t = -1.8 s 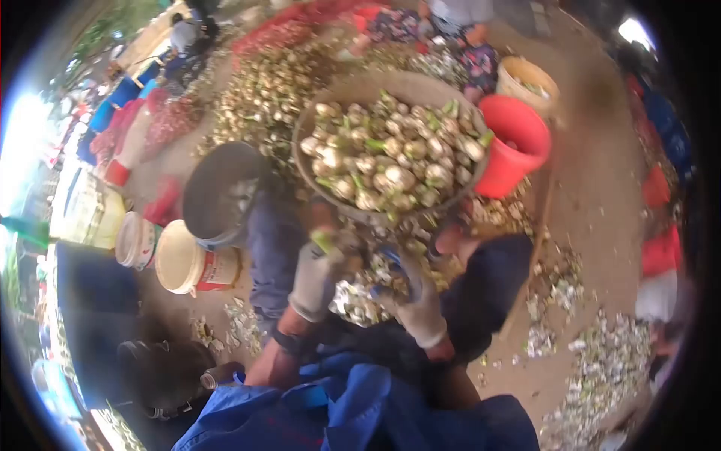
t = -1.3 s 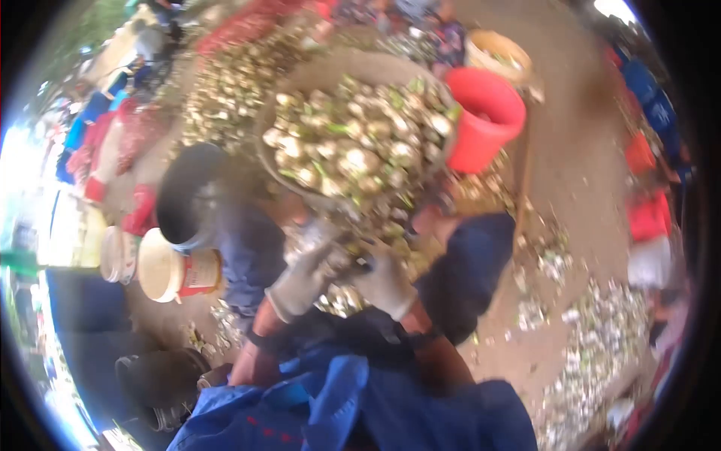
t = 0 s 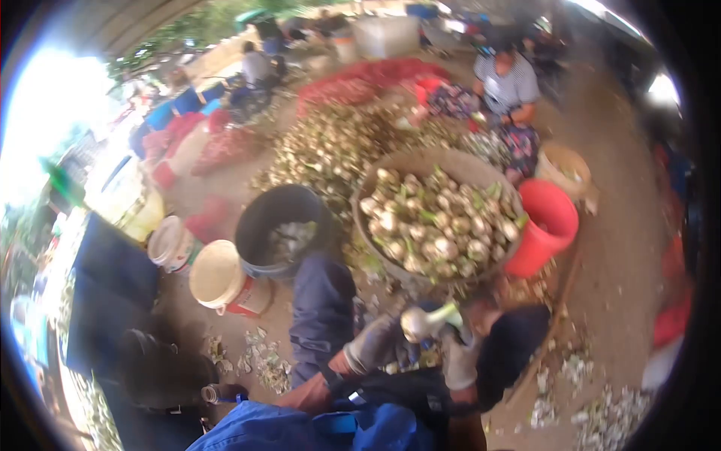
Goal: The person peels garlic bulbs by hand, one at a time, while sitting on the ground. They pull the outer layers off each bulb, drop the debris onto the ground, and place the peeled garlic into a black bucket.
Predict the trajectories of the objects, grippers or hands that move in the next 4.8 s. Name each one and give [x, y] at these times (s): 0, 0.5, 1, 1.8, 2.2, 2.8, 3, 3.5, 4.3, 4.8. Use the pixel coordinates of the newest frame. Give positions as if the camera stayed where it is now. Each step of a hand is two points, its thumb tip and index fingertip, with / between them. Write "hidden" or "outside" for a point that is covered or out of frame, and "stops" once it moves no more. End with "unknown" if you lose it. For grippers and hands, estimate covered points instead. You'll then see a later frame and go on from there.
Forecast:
garlic bulb with green stem: [416, 324] [418, 320] [393, 309] [290, 227] hidden hidden hidden hidden hidden hidden
garlic bulb with green stem: [444, 248] [444, 248] [444, 248] [444, 248] [447, 250] [415, 322] [423, 322] [408, 319] [409, 311] [407, 322]
small blue-handled knife: hidden hidden hidden [438, 332] [447, 325] [436, 333] [435, 328] [438, 327] [455, 334] hidden
left hand: [404, 308]/[430, 312] [407, 305]/[414, 310] [399, 305]/[398, 300] [279, 232]/[289, 228] [448, 256]/[457, 235] [424, 307]/[423, 302] [423, 330]/[422, 308] [417, 336]/[415, 300] [408, 302]/[421, 311] [411, 305]/[409, 298]
right hand: [441, 328]/[446, 315] [443, 337]/[441, 326] [436, 329]/[439, 325] [435, 333]/[433, 321] [444, 322]/[453, 320] [422, 326]/[438, 304] [426, 323]/[432, 316] [436, 330]/[434, 320] [439, 328]/[445, 312] [443, 349]/[448, 330]

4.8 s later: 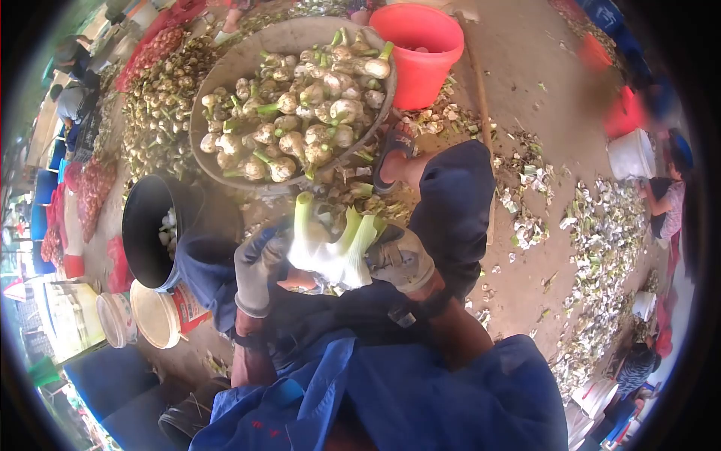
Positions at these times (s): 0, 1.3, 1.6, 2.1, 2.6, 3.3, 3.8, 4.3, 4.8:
garlic bulb with green stem: [306, 247] [165, 234] [144, 242] hidden hidden hidden hidden hidden hidden
garlic bulb with green stem: [282, 169] [282, 169] [282, 169] [281, 166] [310, 228] [313, 249] [305, 250] [298, 259] [293, 246]
small blue-handled knife: hidden hidden [356, 243] [358, 235] [345, 233] [328, 235] [339, 242] [351, 238] [350, 240]
left hand: [284, 240]/[284, 224] [160, 257]/[160, 246] [155, 243]/[154, 229] [292, 174]/[283, 156] [298, 246]/[305, 201] [321, 272]/[299, 225] [314, 269]/[304, 230] [270, 256]/[299, 232] [275, 252]/[302, 232]
right hand: [363, 259]/[356, 231] [392, 245]/[379, 221] [349, 243]/[336, 233] [349, 241]/[355, 230] [345, 213]/[335, 213] [314, 244]/[316, 243] [326, 246]/[321, 242] [332, 239]/[325, 222] [336, 243]/[328, 232]

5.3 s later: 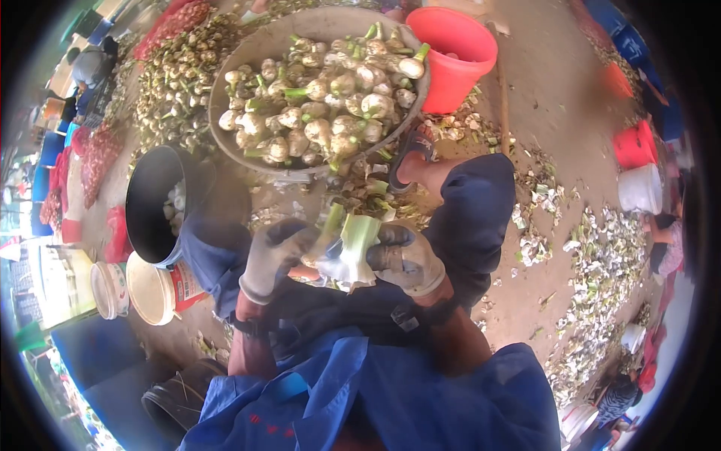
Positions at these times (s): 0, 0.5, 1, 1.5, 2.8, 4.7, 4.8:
garlic bulb with green stem: [319, 250] [306, 257] [240, 218] hidden hidden hidden hidden
garlic bulb with green stem: hidden hidden hidden hidden [324, 225] [294, 247] [263, 242]
small blue-handled knife: hidden hidden hidden [353, 230] hidden hidden [370, 226]
left hand: [303, 233]/[313, 230] [296, 233]/[313, 232] [255, 237]/[244, 219] [173, 212]/[172, 195] [328, 252]/[316, 210] [283, 233]/[291, 225] [279, 239]/[272, 227]
right hand: [374, 255]/[357, 233] [377, 244]/[366, 226] [456, 250]/[428, 235] [351, 235]/[345, 222] [329, 223]/[336, 221] [368, 242]/[366, 214] [399, 233]/[380, 208]

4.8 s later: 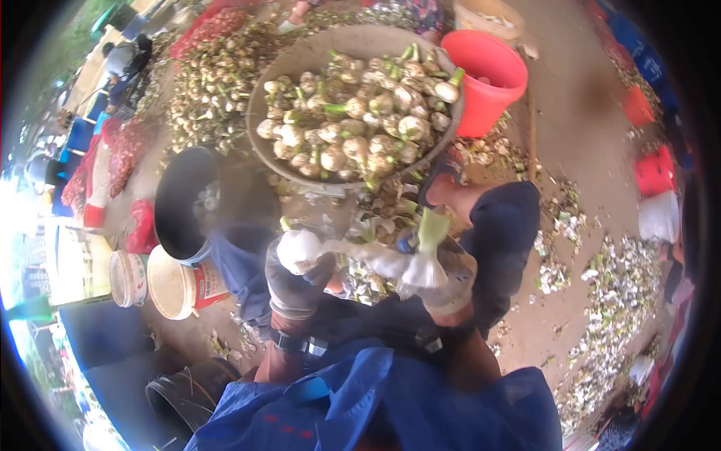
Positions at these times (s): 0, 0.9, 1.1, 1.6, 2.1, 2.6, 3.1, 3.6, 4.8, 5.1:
garlic bulb with green stem: [299, 250] [305, 264] [212, 232] hidden hidden hidden hidden hidden hidden hidden
garlic bulb with green stem: [332, 159] [332, 159] [332, 159] [332, 159] [327, 155] [375, 242] [361, 247] [355, 240] [284, 230] [284, 216]
small blue-handled knife: [406, 244] [366, 240] [397, 236] [384, 235] [384, 255] [406, 233] [403, 239] [414, 245] hidden hidden
left hand: [315, 249]/[309, 237] [272, 259]/[289, 242] [200, 257]/[212, 237] [308, 168]/[306, 155] [327, 154]/[325, 147] [371, 267]/[362, 221] [362, 268]/[353, 222] [336, 239]/[367, 237] [309, 234]/[301, 212] [253, 221]/[270, 214]
right hand: [432, 252]/[415, 227] [371, 246]/[372, 233] [389, 245]/[386, 231] [376, 242]/[383, 223] [377, 255]/[380, 245] [384, 232]/[383, 230] [391, 249]/[385, 238] [384, 252]/[388, 223] [403, 304]/[386, 282] [451, 250]/[419, 249]

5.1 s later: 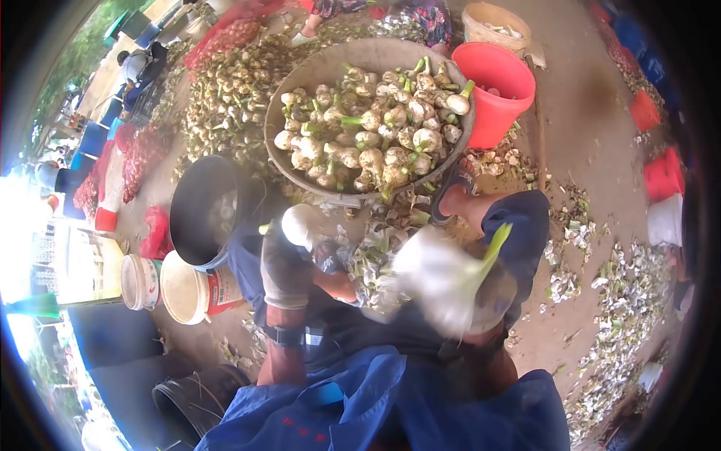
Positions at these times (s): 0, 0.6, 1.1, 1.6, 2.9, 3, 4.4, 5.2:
garlic bulb with green stem: hidden hidden hidden [352, 176] [376, 252] [375, 250] [365, 258] [322, 260]
small blue-handled knife: hidden [398, 245] [394, 252] [392, 253] [396, 244] [401, 249] hidden [420, 275]
left hand: [272, 228]/[289, 222] [228, 203]/[227, 187] [322, 159]/[317, 141] [355, 192]/[345, 171] [386, 266]/[371, 227] [379, 267]/[364, 231] [341, 240]/[367, 240] [303, 252]/[310, 237]
right hand: [464, 256]/[434, 256] [390, 262]/[394, 236] [389, 260]/[388, 245] [387, 256]/[382, 251] [388, 245]/[390, 238] [393, 253]/[393, 245] [411, 269]/[411, 257] [409, 277]/[407, 260]

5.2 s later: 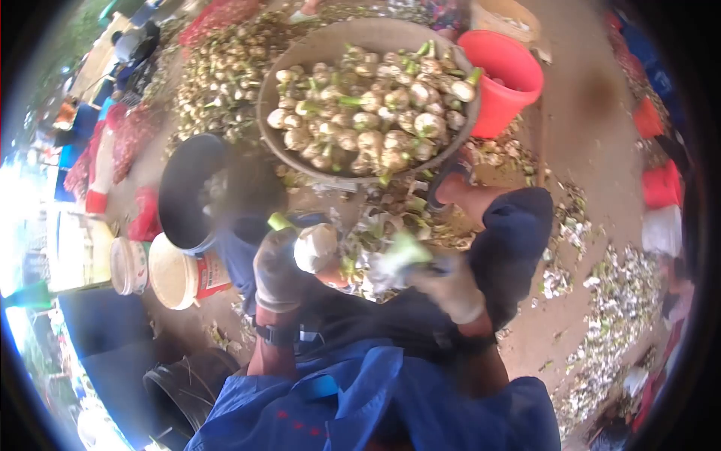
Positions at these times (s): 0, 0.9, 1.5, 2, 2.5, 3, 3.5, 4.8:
garlic bulb with green stem: [315, 248] [329, 253] [302, 265] [191, 227] hidden hidden hidden hidden
garlic bulb with green stem: hidden hidden hidden hidden hidden [362, 148] [381, 247] [373, 249]
small blue-handled knife: [419, 268] [397, 246] [381, 265] [371, 259] [397, 244] [414, 252] [396, 234] [419, 244]
left hand: [296, 239]/[303, 223] [318, 249]/[313, 233] [286, 261]/[287, 239] [156, 221]/[161, 206] [363, 154]/[387, 142] [361, 159]/[372, 138] [387, 274]/[374, 237] [380, 261]/[373, 231]
right hand: [407, 270]/[406, 252] [398, 254]/[398, 239] [377, 260]/[367, 248] [367, 261]/[368, 257] [390, 250]/[391, 242] [406, 256]/[405, 252] [389, 240]/[389, 230] [410, 248]/[403, 235]

